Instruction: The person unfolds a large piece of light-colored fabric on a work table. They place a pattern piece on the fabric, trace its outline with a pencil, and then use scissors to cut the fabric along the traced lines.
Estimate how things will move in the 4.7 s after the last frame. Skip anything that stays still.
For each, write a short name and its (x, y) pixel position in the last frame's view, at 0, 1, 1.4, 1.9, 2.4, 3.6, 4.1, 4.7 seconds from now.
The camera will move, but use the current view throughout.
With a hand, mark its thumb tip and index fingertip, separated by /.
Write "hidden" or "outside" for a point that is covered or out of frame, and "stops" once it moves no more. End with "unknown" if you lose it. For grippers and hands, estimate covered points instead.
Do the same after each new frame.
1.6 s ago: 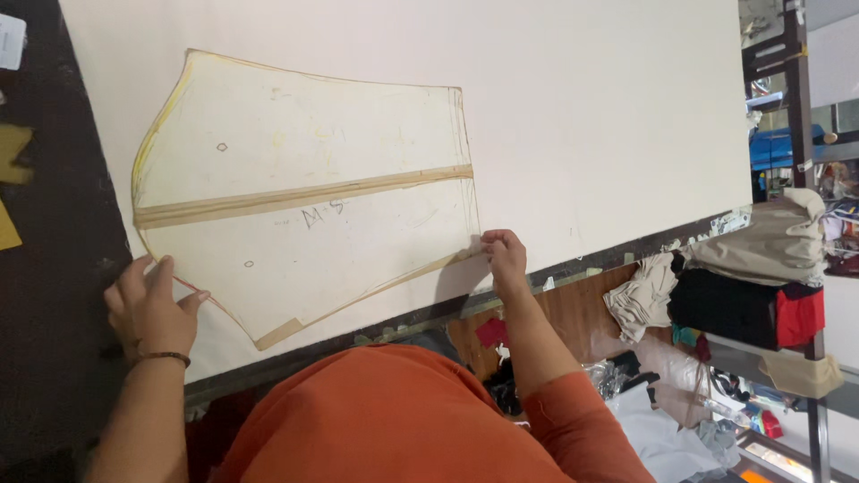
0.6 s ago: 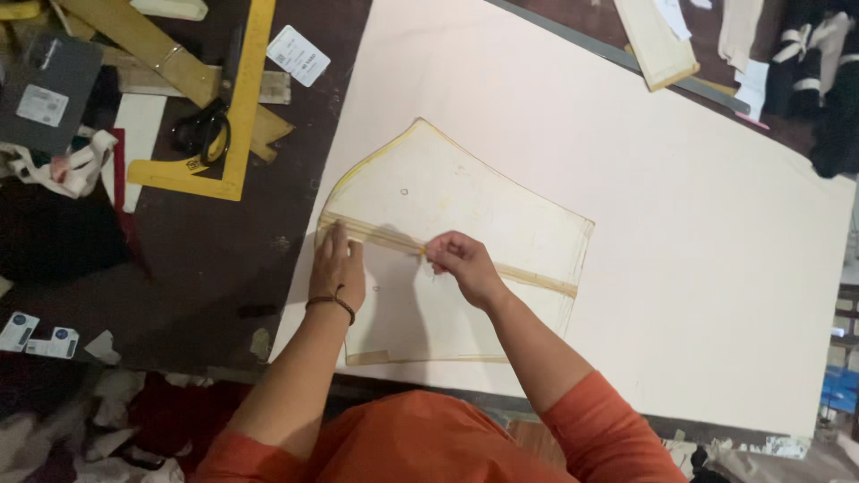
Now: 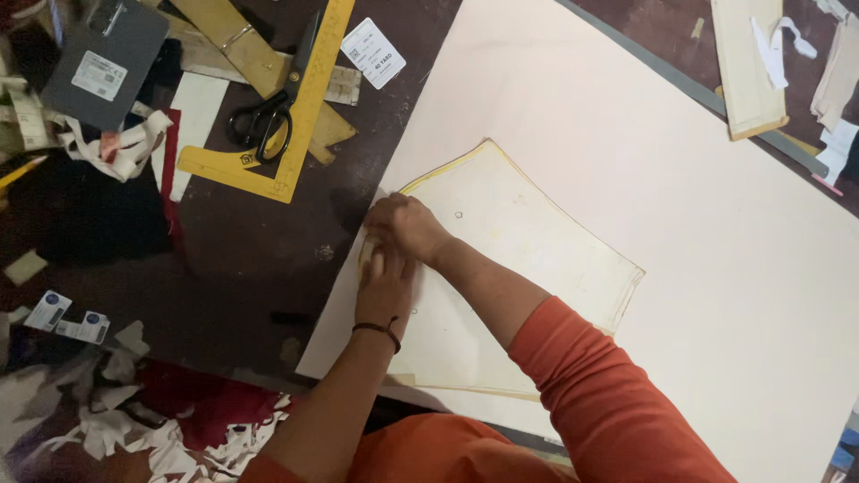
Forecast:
left hand: (404, 288)/(412, 260) (398, 288)/(420, 253) (400, 285)/(421, 250) (397, 288)/(422, 250) (394, 293)/(419, 252) (388, 296)/(403, 249) (394, 293)/(404, 248) (399, 293)/(407, 244)
right hand: (368, 239)/(370, 233) (423, 187)/(422, 181) (481, 160)/(479, 156) (505, 142)/(505, 140) (506, 161)/(501, 159) (670, 293)/(651, 288) (647, 288)/(644, 292) (588, 408)/(587, 405)

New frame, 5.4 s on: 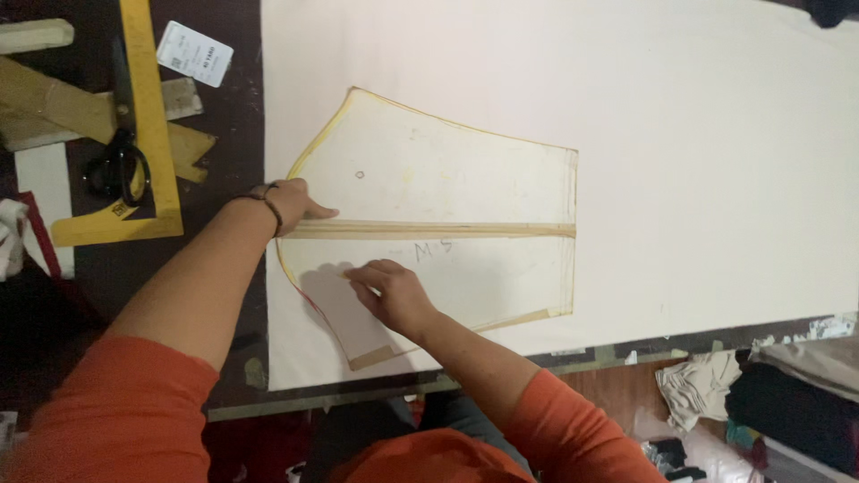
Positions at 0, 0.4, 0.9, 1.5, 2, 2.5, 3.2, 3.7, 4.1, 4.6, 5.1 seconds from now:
cream sleeve pattern piece: (429, 228) (429, 228) (429, 228) (429, 228) (429, 228) (429, 228) (429, 228) (429, 228) (429, 228) (429, 228) (503, 217)
short yellow pencil: hidden hidden hidden hidden hidden hidden hidden hidden hidden (583, 329) (676, 343)
left hand: (314, 224)/(313, 218) (317, 232)/(306, 206) (343, 235)/(328, 204) (309, 267)/(334, 226) (347, 221)/(314, 212) (354, 264)/(348, 251) (341, 361)/(372, 306) (335, 361)/(363, 314) (321, 366)/(353, 316) (504, 276)/(512, 274) (588, 235)/(584, 230)
right hand: (355, 289)/(350, 284) (294, 253)/(298, 252) (291, 239)/(296, 242) (299, 292)/(299, 292) (350, 357)/(351, 354) (361, 376)/(359, 372) (401, 364)/(412, 369) (542, 328)/(545, 330) (578, 313)/(578, 314) (592, 333)/(584, 334) (682, 348)/(675, 347)

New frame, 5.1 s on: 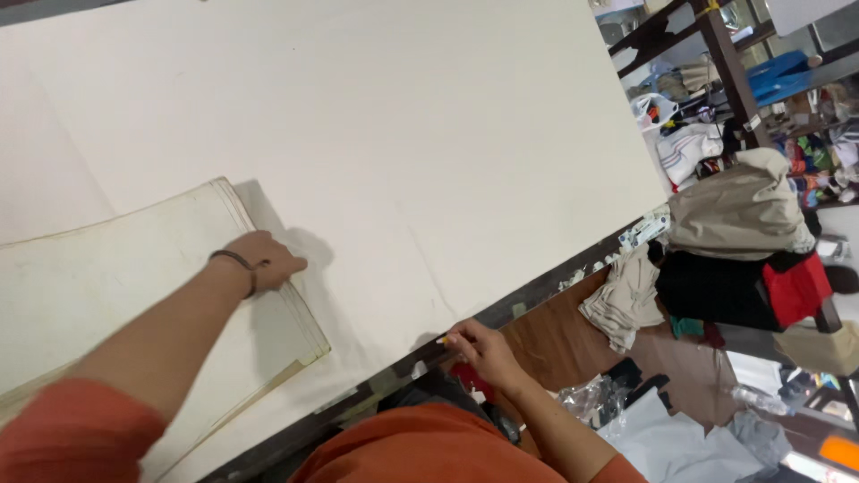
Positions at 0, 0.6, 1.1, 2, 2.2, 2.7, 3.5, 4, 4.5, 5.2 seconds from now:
cream sleeve pattern piece: (168, 302) (445, 192) (423, 231) (416, 222) (411, 216) (412, 215) (395, 219) (411, 212) stops
short yellow pencil: (444, 339) (473, 223) (445, 263) (543, 243) (540, 238) (541, 238) (541, 237) (541, 239) (542, 245) (542, 248)
left hand: (299, 269)/(297, 264) (322, 217)/(305, 214) (314, 293)/(288, 263) (313, 304)/(290, 258) (312, 306)/(287, 257) (312, 306)/(287, 258) (303, 302)/(281, 257) (310, 308)/(284, 256) (314, 321)/(290, 259) (322, 333)/(290, 257)
right hand: (448, 345)/(448, 343) (488, 238)/(477, 228) (462, 283)/(447, 274) (535, 255)/(541, 240) (535, 249)/(539, 235) (534, 248)/(538, 231) (538, 247)/(532, 230) (539, 250)/(536, 230) (539, 255)/(537, 235) (537, 257)/(536, 236)

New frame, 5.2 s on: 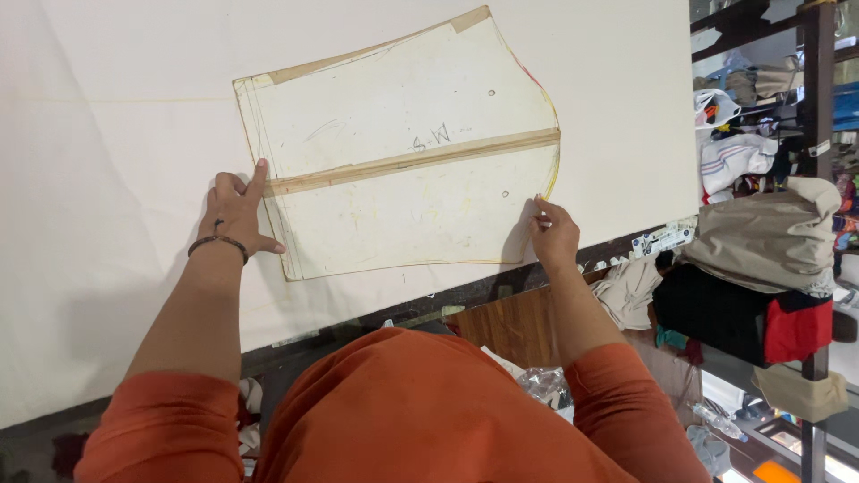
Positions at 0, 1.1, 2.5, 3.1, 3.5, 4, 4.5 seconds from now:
short yellow pencil: (544, 221) hidden (293, 275) (289, 271) (300, 273) (152, 342) outside
left hand: (286, 259)/(263, 170) (279, 250)/(252, 158) (277, 252)/(283, 214) (281, 272)/(284, 208) (243, 258)/(269, 221) outside outside
right hand: (536, 230)/(541, 207) (537, 221)/(534, 200) (301, 284)/(297, 281) (297, 281)/(296, 279) (309, 281)/(312, 278) (164, 349)/(166, 341) outside

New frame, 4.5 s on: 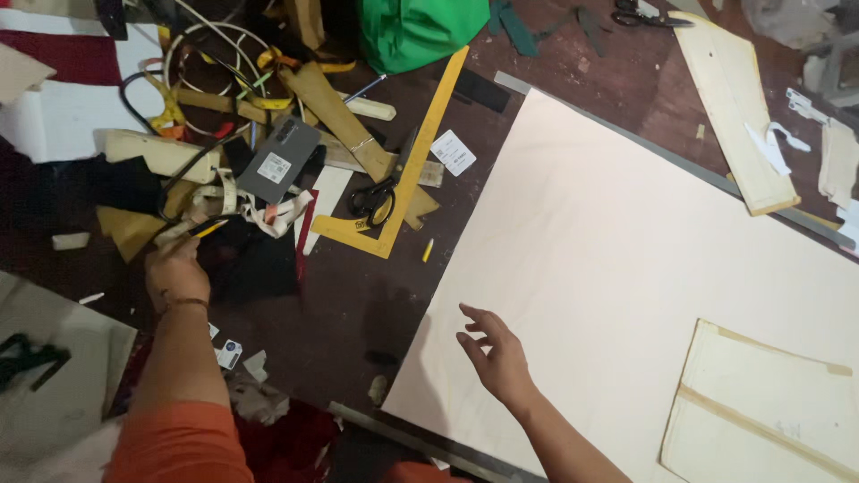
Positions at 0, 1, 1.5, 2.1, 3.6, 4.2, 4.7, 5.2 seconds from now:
long yellow pencil: (205, 231) outside outside outside outside (838, 357) (816, 343) (829, 334)
left hand: (190, 257)/(199, 246) outside (647, 453)/(652, 442) (646, 460)/(653, 439) (639, 444)/(636, 429) (709, 413)/(703, 399) (712, 405)/(709, 373) (723, 399)/(733, 360)
right hand: (463, 343)/(462, 317) outside outside outside/(659, 475) outside (708, 353)/(704, 349) (699, 346)/(694, 339) (707, 332)/(704, 327)

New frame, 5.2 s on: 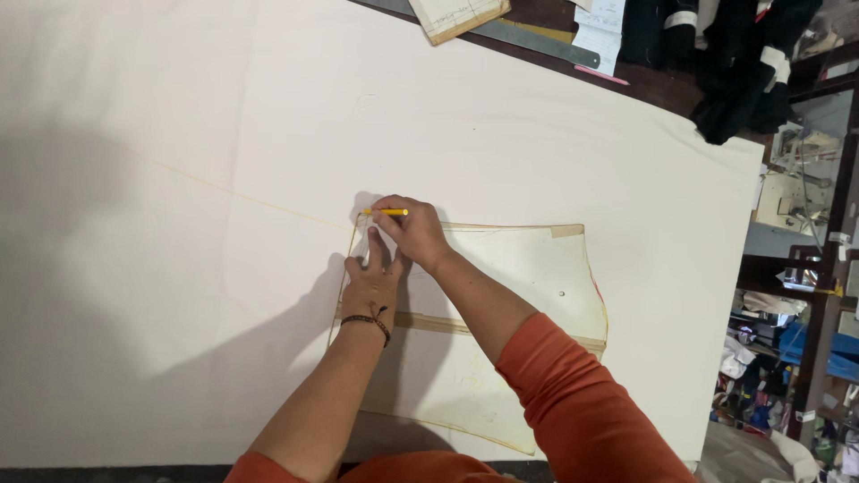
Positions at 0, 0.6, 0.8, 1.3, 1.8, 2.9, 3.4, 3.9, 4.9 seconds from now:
cream sleeve pattern piece: (467, 329) (467, 329) (467, 329) (467, 329) (467, 329) (467, 329) (467, 329) (475, 324) outside
long yellow pencil: (388, 212) (515, 231) (566, 231) (611, 232) (610, 251) (606, 403) (550, 470) (577, 448) outside
left hand: (378, 309)/(402, 255) (392, 321)/(411, 253) (393, 326)/(408, 253) (385, 328)/(402, 255) (380, 322)/(402, 254) (388, 309)/(410, 249) (395, 316)/(411, 245) (376, 308)/(395, 281) outside
right hand: (375, 225)/(372, 218) (503, 239)/(502, 231) (555, 238)/(550, 235) (599, 236)/(596, 235) (601, 249)/(599, 245) (601, 397)/(601, 394) (541, 466)/(541, 460) (556, 432)/(554, 442) outside

